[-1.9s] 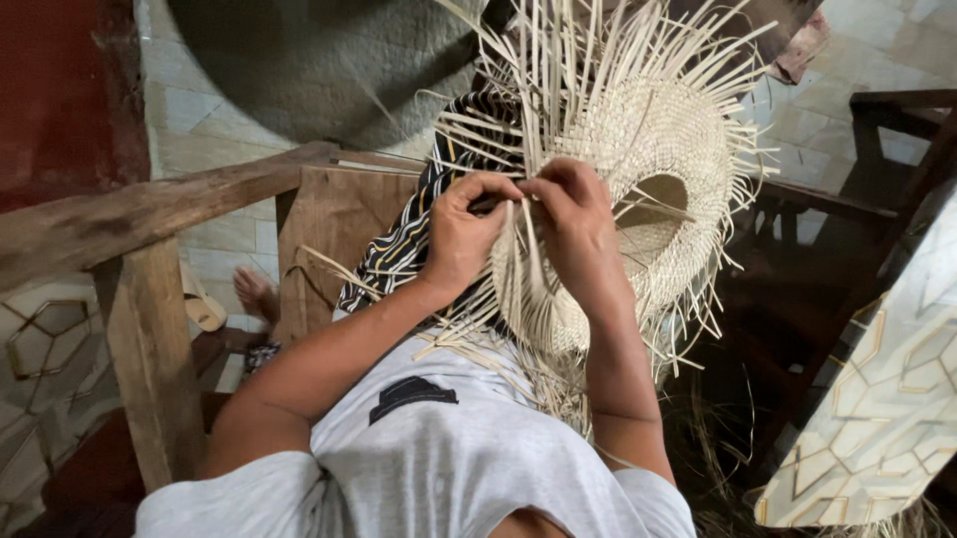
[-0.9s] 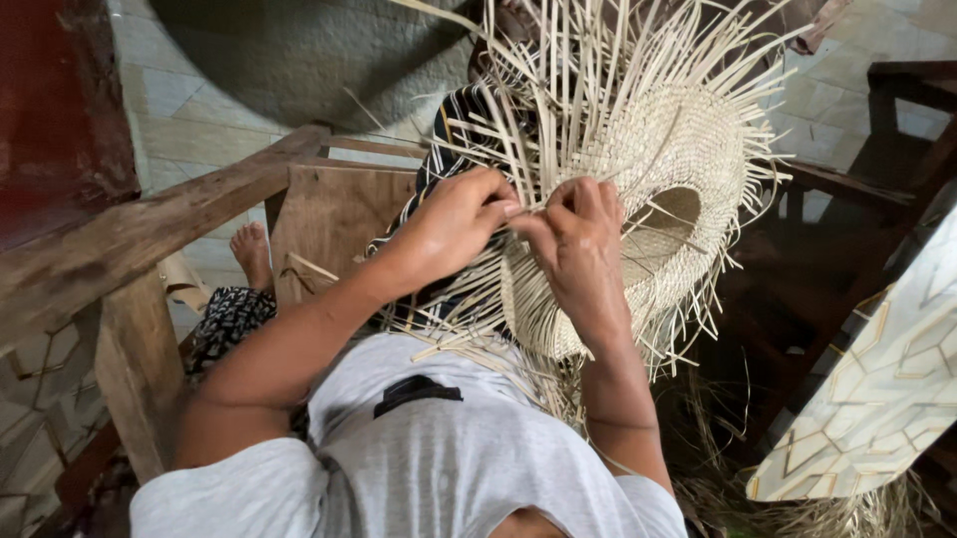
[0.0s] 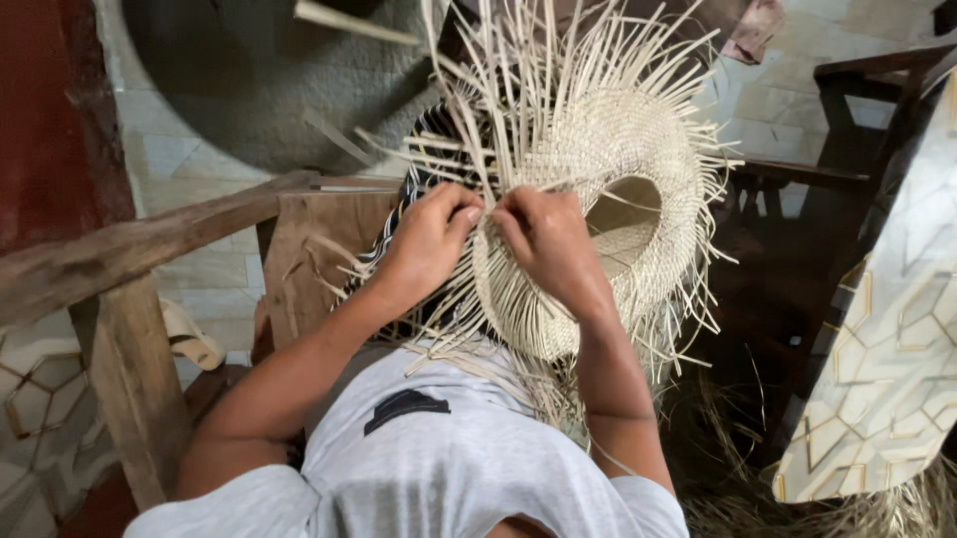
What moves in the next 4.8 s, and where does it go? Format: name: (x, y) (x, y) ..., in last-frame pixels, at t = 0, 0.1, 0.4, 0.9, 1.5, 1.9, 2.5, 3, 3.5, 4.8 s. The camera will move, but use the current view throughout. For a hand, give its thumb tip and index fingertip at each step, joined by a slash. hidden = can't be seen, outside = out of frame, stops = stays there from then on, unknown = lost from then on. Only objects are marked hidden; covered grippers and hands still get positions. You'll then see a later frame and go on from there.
partly woven straw hat: (595, 215) (593, 215) (587, 217) (581, 212) (574, 210) (575, 210) (579, 209) (581, 207) (589, 213) (576, 210)
left hand: (475, 211)/(481, 207) (474, 207)/(483, 204) (481, 213)/(484, 207) (483, 206)/(486, 196) (482, 200)/(486, 195) (479, 201)/(485, 189) (489, 194)/(494, 188) (494, 198)/(495, 193) (507, 206)/(500, 184) (483, 206)/(479, 204)
right hand: (484, 222)/(495, 223) (488, 217)/(496, 219) (494, 206)/(502, 203) (522, 205)/(501, 199) (490, 219)/(481, 221) (495, 172)/(507, 167) (507, 214)/(499, 205) (501, 208)/(504, 202) (501, 208)/(505, 184) (411, 281)/(395, 262)

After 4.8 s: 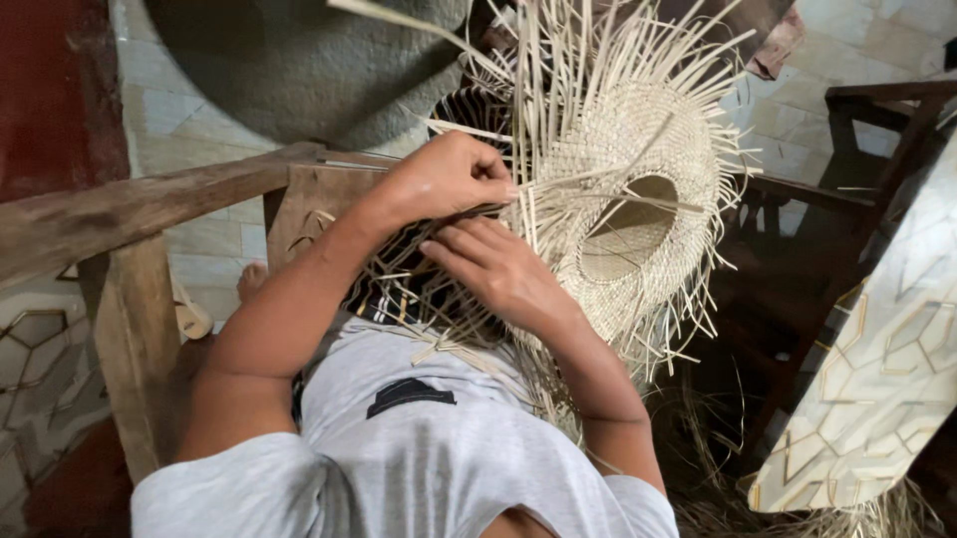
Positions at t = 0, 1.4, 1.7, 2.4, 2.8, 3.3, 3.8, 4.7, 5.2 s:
left hand: (515, 196)/(509, 194) (510, 183)/(516, 175) (508, 185)/(515, 177) (514, 186)/(514, 181) (525, 180)/(522, 178) (528, 187)/(523, 184) (523, 187)/(519, 167) (508, 197)/(507, 190) (506, 185)/(512, 179)
right hand: (442, 266)/(425, 246) (542, 196)/(530, 171) (519, 201)/(515, 183) (524, 192)/(526, 191) (534, 168)/(531, 169) (531, 208)/(523, 205) (531, 190)/(533, 189) (486, 208)/(522, 209) (514, 190)/(521, 190)

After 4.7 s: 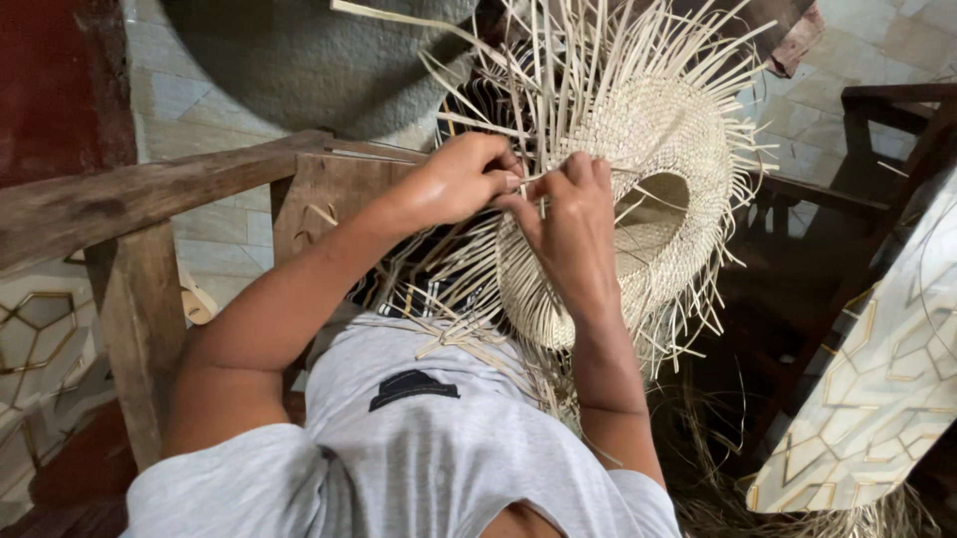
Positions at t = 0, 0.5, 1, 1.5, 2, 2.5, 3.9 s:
partly woven straw hat: (619, 206) (614, 207) (616, 207) (611, 212) (598, 217) (608, 202) (619, 201)
left hand: (519, 192)/(518, 185) (517, 180)/(523, 173) (520, 176)/(522, 169) (515, 176)/(522, 174) (507, 185)/(513, 180) (512, 168)/(516, 166) (530, 174)/(535, 166)
right hand: (497, 203)/(533, 205) (525, 185)/(533, 185) (591, 169)/(575, 150) (532, 214)/(520, 193) (526, 183)/(528, 181) (527, 191)/(524, 183) (542, 150)/(553, 151)

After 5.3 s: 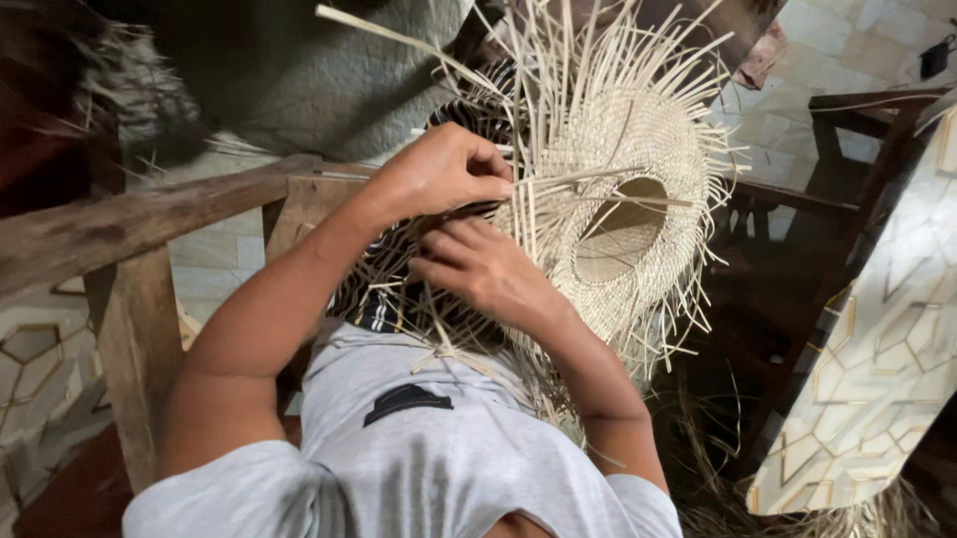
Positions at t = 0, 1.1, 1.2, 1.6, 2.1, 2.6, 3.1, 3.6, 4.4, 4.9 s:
partly woven straw hat: (606, 212) (596, 213) (596, 213) (598, 211) (614, 210) (641, 233) (653, 212) (637, 232) (623, 210) (613, 210)
left hand: (512, 196)/(511, 187) (505, 184)/(513, 185) (505, 184)/(512, 183) (508, 185)/(508, 180) (512, 186)/(518, 174) (512, 189)/(519, 189) (519, 185)/(520, 182) (522, 190)/(525, 181) (543, 172)/(537, 162) (531, 174)/(516, 178)
right hand: (422, 276)/(417, 266) (519, 200)/(524, 203) (519, 199)/(526, 198) (550, 177)/(565, 179) (527, 188)/(523, 175) (560, 208)/(555, 191) (549, 188)/(548, 181) (534, 187)/(545, 169) (555, 185)/(557, 165) (521, 200)/(512, 194)

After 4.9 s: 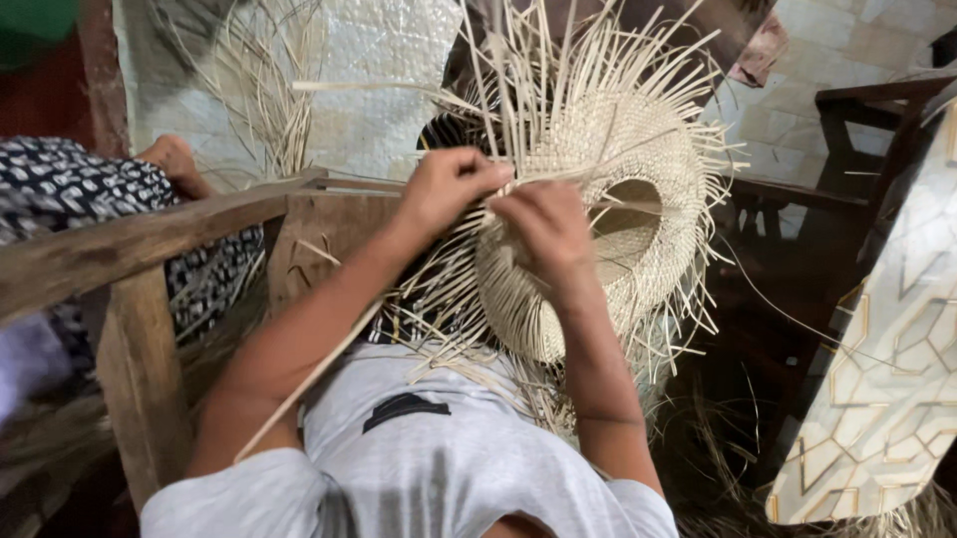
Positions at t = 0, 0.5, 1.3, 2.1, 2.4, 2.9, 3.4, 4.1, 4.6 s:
left hand: (510, 182)/(496, 188) (500, 182)/(499, 183) (498, 181)/(488, 188) (493, 185)/(505, 180) (494, 186)/(500, 182) (495, 182)/(498, 179) (495, 177)/(500, 173) (501, 178)/(506, 175) (510, 184)/(512, 173)
right hand: (500, 209)/(490, 203) (492, 197)/(505, 201) (493, 210)/(497, 205) (494, 197)/(507, 200) (508, 189)/(517, 189) (570, 161)/(557, 161) (509, 201)/(495, 200) (504, 213)/(502, 200) (513, 155)/(525, 152)

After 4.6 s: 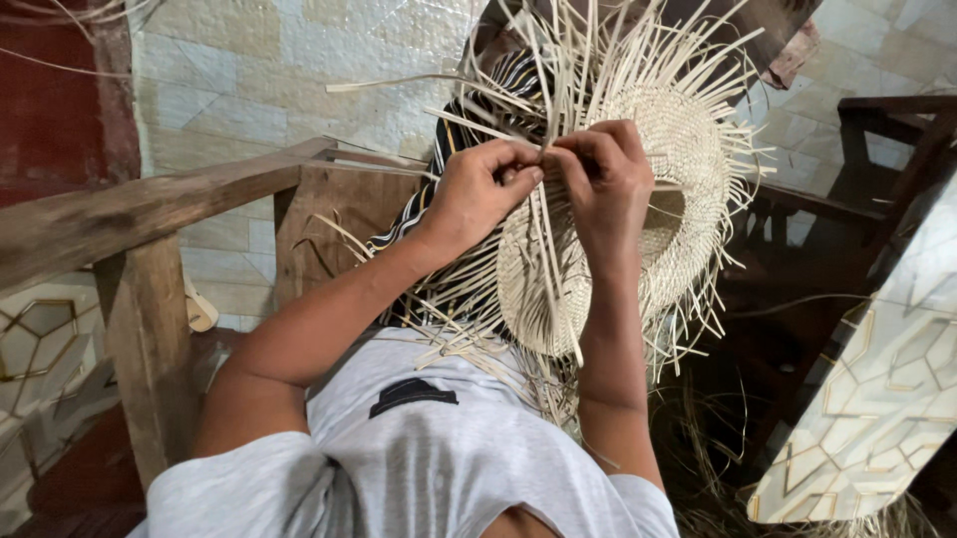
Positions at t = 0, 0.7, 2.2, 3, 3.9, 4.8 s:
left hand: (544, 175)/(546, 164) (536, 186)/(546, 175) (533, 175)/(525, 171) (535, 168)/(536, 163) (547, 166)/(548, 158) (539, 158)/(534, 158)
right hand: (550, 145)/(563, 142) (556, 194)/(547, 170) (569, 164)/(581, 169) (557, 170)/(547, 167) (556, 149)/(569, 143) (561, 176)/(556, 161)

